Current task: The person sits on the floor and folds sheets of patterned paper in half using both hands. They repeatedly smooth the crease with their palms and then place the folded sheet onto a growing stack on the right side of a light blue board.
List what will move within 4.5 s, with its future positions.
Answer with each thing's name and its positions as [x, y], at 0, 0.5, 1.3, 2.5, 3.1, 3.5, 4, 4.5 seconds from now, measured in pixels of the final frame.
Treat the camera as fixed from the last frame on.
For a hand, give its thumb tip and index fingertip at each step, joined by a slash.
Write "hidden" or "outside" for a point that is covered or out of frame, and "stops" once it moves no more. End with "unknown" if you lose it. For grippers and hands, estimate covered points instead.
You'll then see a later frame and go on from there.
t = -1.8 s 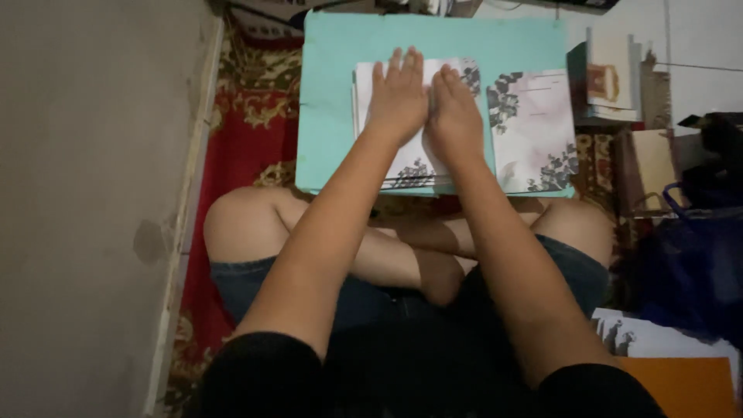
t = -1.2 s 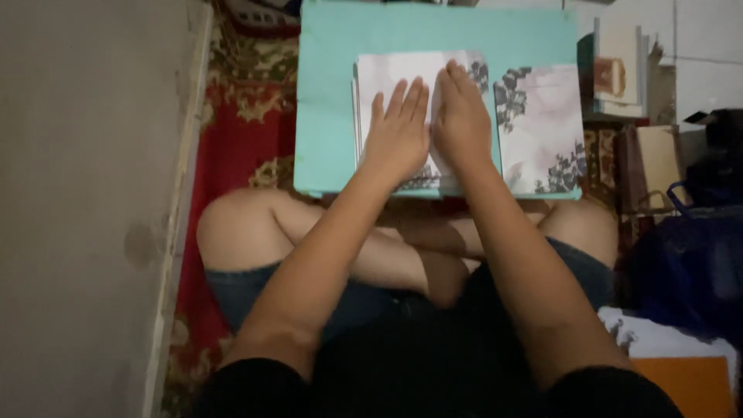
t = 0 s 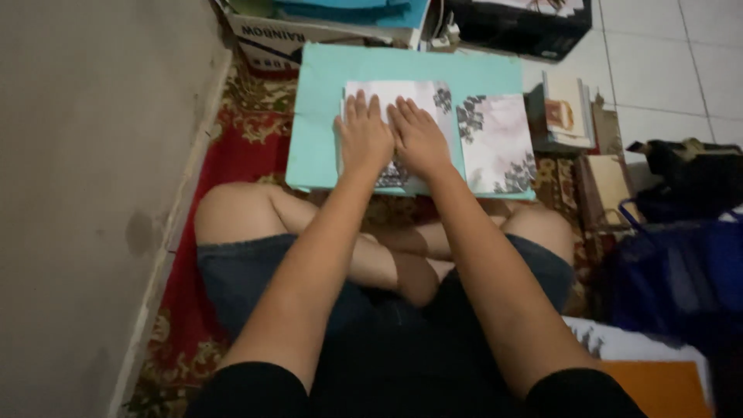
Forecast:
left hand: [382, 124]/[375, 99] [385, 116]/[373, 93] [385, 122]/[375, 91] [392, 123]/[385, 97] [400, 124]/[399, 97] [369, 141]/[367, 112] stops
right hand: [391, 131]/[390, 108] [394, 136]/[391, 110] [394, 117]/[393, 101] [407, 121]/[409, 117] [405, 118]/[412, 120] [387, 142]/[388, 119] [385, 154]/[382, 123] [466, 160]/[487, 150]

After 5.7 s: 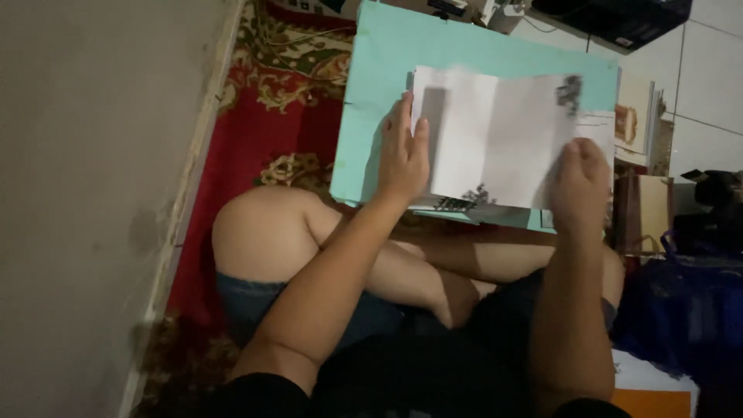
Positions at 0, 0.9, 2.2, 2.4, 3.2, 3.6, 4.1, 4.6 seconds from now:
pale pink floral paper sheet: [492, 140] [473, 140] stops
left hand: [422, 123]/[409, 95] [438, 143]/[427, 104] [454, 150]/[446, 116] [479, 123]/[477, 91] [456, 136]/[453, 102] stops
right hand: [571, 147]/[556, 154] [467, 134]/[463, 91] [488, 112]/[492, 80] [487, 113]/[491, 81] [460, 159]/[458, 122] [459, 152]/[462, 114] [461, 128]/[465, 92] [456, 135]/[460, 99]

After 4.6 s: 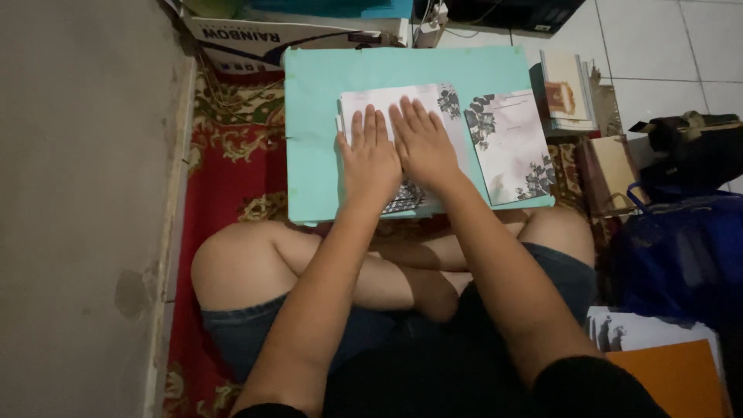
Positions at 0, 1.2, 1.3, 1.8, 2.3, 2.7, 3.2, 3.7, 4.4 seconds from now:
pale pink floral paper sheet: [510, 146] [510, 146] [510, 146] [510, 146] [510, 146] [510, 146] [510, 146] [513, 144] [528, 140]
left hand: [392, 147]/[380, 114] [406, 139]/[399, 109] [402, 122]/[394, 93] [406, 162]/[403, 129] [407, 152]/[400, 117] [401, 133]/[395, 102] [357, 134]/[344, 102] [359, 138]/[359, 114] [366, 144]/[355, 117]
right hand: [395, 142]/[392, 111] [422, 135]/[427, 107] [424, 136]/[429, 108] [420, 138]/[426, 108] [420, 139]/[427, 107] [419, 140]/[426, 109] [478, 160]/[494, 136] [494, 179]/[512, 170] [548, 170]/[553, 162]

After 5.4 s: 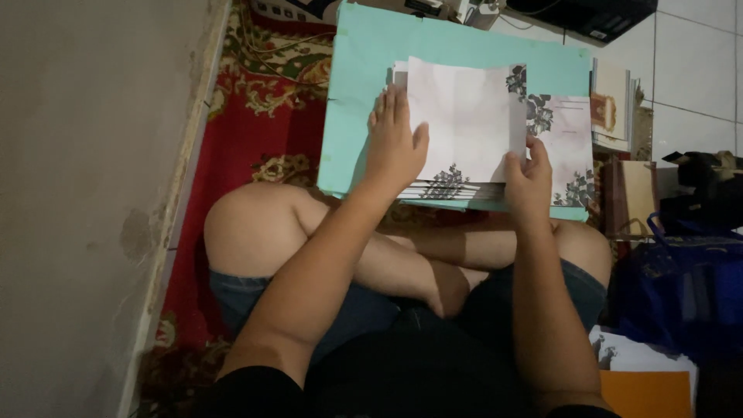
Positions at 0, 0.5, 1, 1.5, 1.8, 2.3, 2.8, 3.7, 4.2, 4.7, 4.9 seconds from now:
left hand: [425, 124]/[402, 89] [433, 137]/[418, 98] [433, 132]/[424, 95] [434, 136]/[426, 99] [441, 135]/[434, 98] [457, 135]/[459, 104] [462, 102]/[458, 68] [452, 164]/[458, 125] [465, 110]/[463, 75] [453, 132]/[453, 98] [454, 118]/[451, 83]
right hand: [516, 154]/[521, 135] [494, 168]/[515, 139] [452, 133]/[452, 94] [449, 106]/[449, 73] [470, 129]/[476, 95] [466, 134]/[470, 99] [465, 138]/[471, 101] [467, 134]/[471, 101] [466, 133]/[473, 100] [467, 133]/[473, 101] [476, 133]/[479, 106]

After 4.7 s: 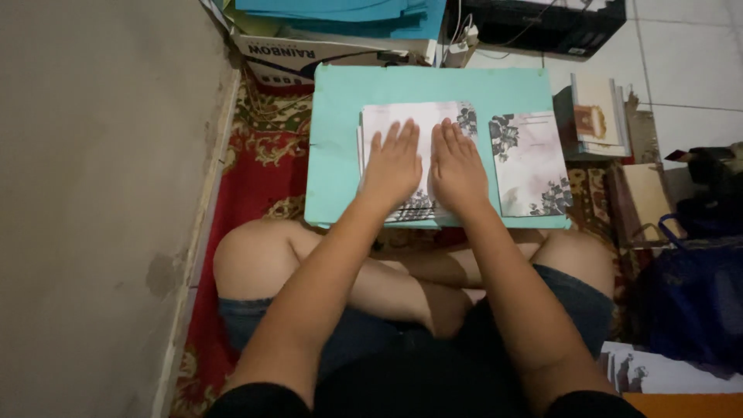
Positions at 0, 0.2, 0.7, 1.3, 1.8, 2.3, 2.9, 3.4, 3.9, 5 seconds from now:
pale pink floral paper sheet: [529, 164] [529, 164] [529, 162] [542, 154] [419, 144] [419, 153] [428, 163] [426, 157] [422, 145] [425, 143]
left hand: [419, 158]/[417, 128] [419, 145]/[414, 116] [371, 161]/[372, 137] [380, 162]/[374, 135] [358, 147]/[353, 128] [391, 171]/[373, 137] [407, 173]/[398, 144] [411, 173]/[400, 142] [406, 163]/[395, 132] [418, 144]/[413, 114]
right hand: [433, 156]/[436, 128] [441, 156]/[442, 131] [497, 186]/[522, 170] [575, 160]/[576, 164] [499, 148]/[491, 140] [483, 163]/[485, 150] [428, 193]/[427, 163] [419, 180]/[417, 149] [423, 190]/[418, 157] [438, 145]/[440, 114]

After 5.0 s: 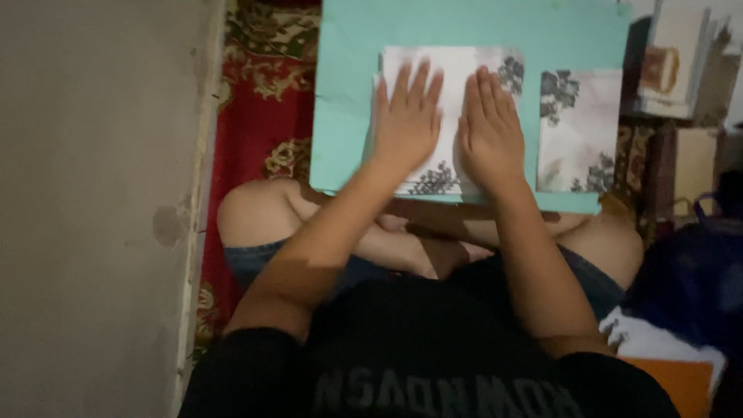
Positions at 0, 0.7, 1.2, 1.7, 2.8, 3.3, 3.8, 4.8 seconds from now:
left hand: [442, 111]/[440, 72] [448, 106]/[450, 64] [442, 148]/[448, 107] [419, 134]/[414, 92] [442, 95]/[438, 56] [447, 147]/[451, 108] stops
right hand: [465, 117]/[474, 77] [467, 117]/[472, 78] [464, 116]/[471, 76] [455, 123]/[467, 83] [458, 133]/[470, 94] [458, 132]/[467, 96] [539, 164]/[588, 135] [541, 163]/[592, 142]

